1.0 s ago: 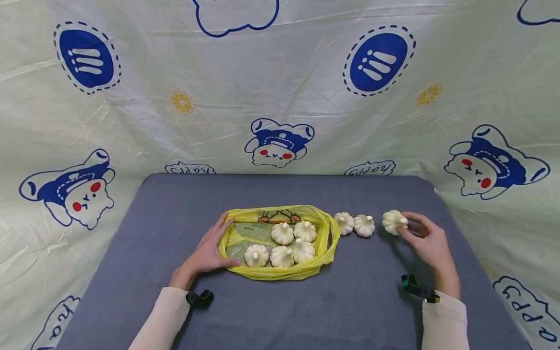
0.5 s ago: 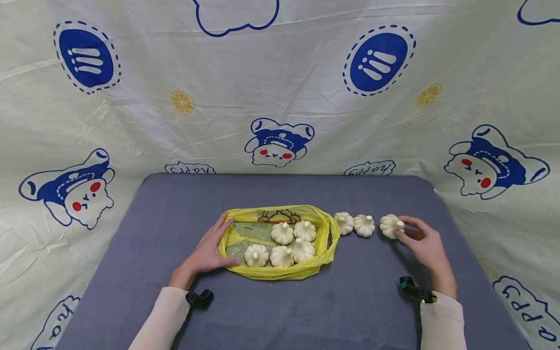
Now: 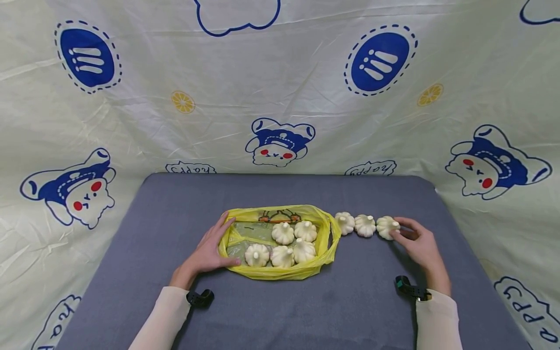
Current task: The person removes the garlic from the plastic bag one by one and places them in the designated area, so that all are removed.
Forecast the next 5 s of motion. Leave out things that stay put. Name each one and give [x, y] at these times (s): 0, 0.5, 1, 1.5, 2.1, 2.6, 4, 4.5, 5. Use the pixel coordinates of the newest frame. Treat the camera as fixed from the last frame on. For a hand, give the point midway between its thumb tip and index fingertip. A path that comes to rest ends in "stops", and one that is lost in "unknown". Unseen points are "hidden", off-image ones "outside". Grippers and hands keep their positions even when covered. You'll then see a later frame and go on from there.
right hand: [399, 224] [396, 223] [396, 223] [395, 218] [364, 217] [327, 216] [258, 245] [259, 251] [261, 254]

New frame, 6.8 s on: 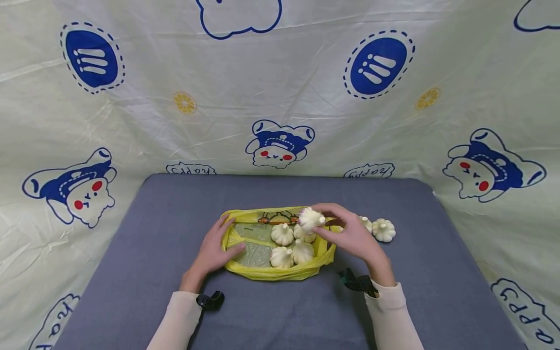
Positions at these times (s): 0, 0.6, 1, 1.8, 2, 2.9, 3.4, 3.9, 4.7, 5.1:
white garlic bulb: [311, 220] [355, 213] [383, 212] [413, 219] [411, 223] [408, 231] stops
right hand: [322, 218] [365, 212] [392, 211] [421, 216] [420, 218] [417, 226] [415, 226] [411, 225] [412, 218] [401, 206]

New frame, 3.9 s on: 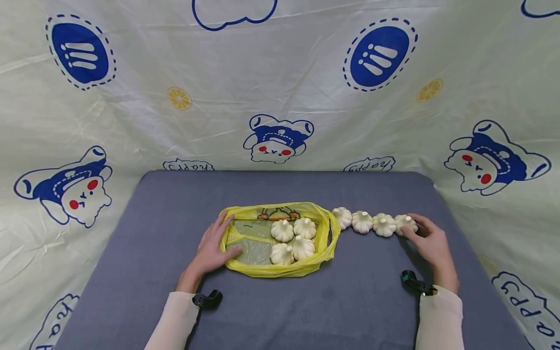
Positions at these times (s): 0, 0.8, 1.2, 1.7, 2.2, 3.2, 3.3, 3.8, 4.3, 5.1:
white garlic bulb: [282, 230] [282, 230] [282, 230] [282, 230] [282, 230] [282, 230] [282, 230] [279, 229] [278, 229] [287, 216]
right hand: [412, 220] [414, 212] [402, 201] [355, 195] [313, 201] [286, 219] [285, 220] [286, 225] [285, 225] [298, 214]

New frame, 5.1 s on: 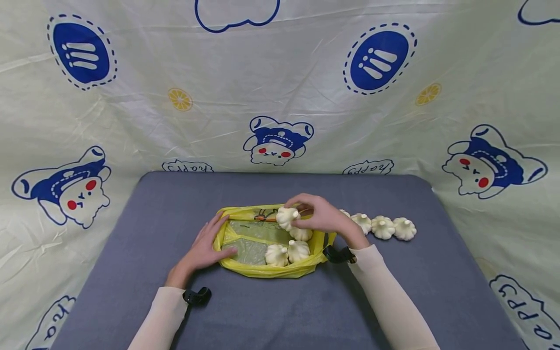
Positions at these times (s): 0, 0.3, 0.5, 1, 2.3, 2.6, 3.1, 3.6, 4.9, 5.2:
white garlic bulb: [287, 218] [299, 218] [308, 220] [330, 227] [352, 243] [349, 245] [345, 247] stops
right hand: [297, 215] [310, 217] [320, 220] [342, 225] [360, 240] [358, 242] [354, 241] [354, 240] [356, 232] [346, 228]

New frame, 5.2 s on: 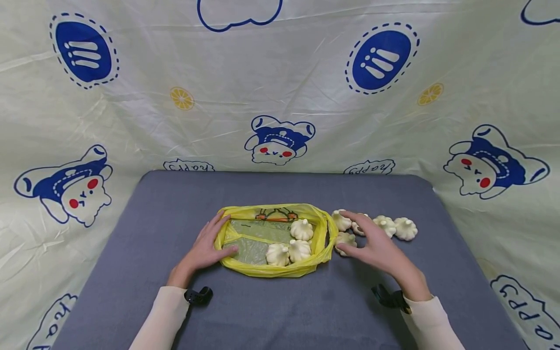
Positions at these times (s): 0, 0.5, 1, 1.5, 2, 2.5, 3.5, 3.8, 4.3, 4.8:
white garlic bulb: [277, 255] [277, 255] [277, 255] [277, 255] [276, 254] [272, 254] [274, 247] [275, 244] [279, 237] [287, 230]
right hand: [347, 227] [314, 229] [290, 233] [284, 241] [285, 249] [281, 251] [283, 244] [284, 241] [289, 233] [301, 227]

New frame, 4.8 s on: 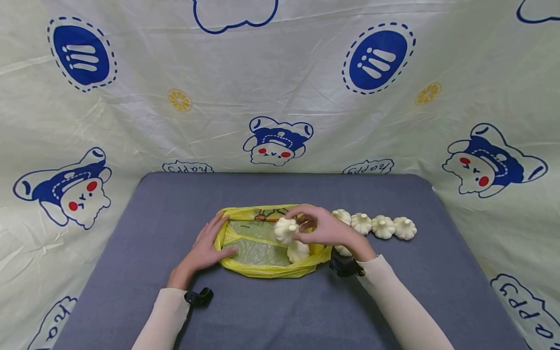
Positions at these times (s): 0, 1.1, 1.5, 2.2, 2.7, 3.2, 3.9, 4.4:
white garlic bulb: [286, 230] [333, 223] [355, 222] [378, 233] [375, 243] [370, 248] stops
right hand: [299, 227] [349, 223] [371, 223] [391, 233] [388, 242] [383, 246] stops

